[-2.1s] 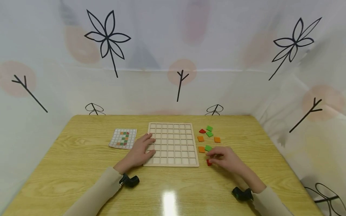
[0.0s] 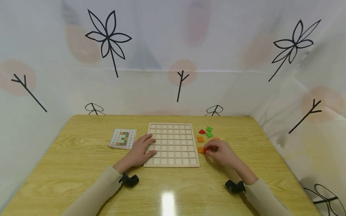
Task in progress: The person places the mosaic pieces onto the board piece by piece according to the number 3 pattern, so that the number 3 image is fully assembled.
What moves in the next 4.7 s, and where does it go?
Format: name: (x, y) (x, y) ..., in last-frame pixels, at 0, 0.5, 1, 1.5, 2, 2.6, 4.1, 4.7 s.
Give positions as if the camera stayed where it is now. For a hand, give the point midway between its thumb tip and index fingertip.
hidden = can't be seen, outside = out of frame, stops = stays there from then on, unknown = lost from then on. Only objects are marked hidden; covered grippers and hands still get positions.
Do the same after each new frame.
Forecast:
red quarter-circle mosaic tile: (206, 151) (198, 138) (188, 130) (179, 128) (177, 130) stops
right hand: (210, 152) (202, 137) (193, 130) (183, 128) (180, 128) (180, 130) (184, 126) (198, 128)

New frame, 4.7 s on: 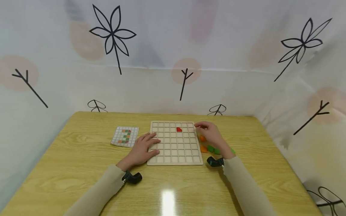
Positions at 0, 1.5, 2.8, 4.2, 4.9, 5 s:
green square mosaic tile: (217, 151) (218, 151) (216, 146) (186, 132) (175, 129) (174, 129)
right hand: (201, 127) (221, 152) (220, 147) (189, 133) (179, 130) (178, 130)

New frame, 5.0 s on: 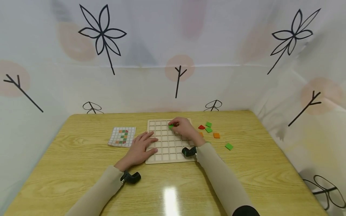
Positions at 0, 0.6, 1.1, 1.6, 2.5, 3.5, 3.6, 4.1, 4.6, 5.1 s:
right hand: (174, 127) (174, 128) (174, 128) (174, 128) (174, 127) (192, 126) (194, 127) (203, 134) (206, 138) (205, 137)

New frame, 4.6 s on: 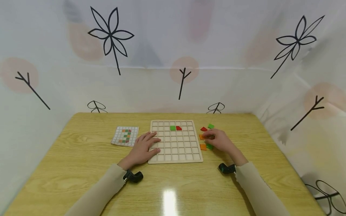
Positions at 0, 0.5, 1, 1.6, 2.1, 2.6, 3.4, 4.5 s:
orange square mosaic tile: (202, 137) (202, 137) (202, 138) (202, 137) (203, 135) (196, 132) (179, 129) (169, 129)
right hand: (209, 139) (207, 139) (205, 140) (206, 139) (206, 137) (199, 132) (182, 130) (173, 128)

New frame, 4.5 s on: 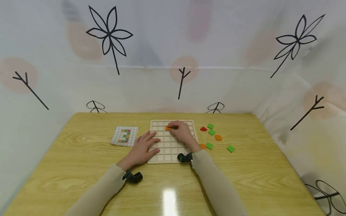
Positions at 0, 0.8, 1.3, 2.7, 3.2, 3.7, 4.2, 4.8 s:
right hand: (172, 128) (171, 129) (172, 129) (183, 125) (194, 128) (205, 134) (213, 143) (214, 148)

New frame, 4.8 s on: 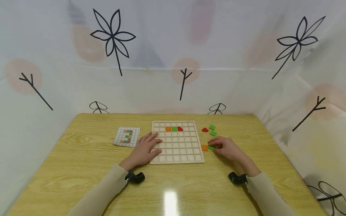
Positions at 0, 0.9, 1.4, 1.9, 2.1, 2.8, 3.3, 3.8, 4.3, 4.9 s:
green square mosaic tile: (211, 148) (211, 146) (208, 143) (200, 139) (195, 138) (187, 135) (183, 133) stops
right hand: (216, 149) (215, 148) (213, 145) (203, 141) (199, 139) (190, 136) (186, 135) stops

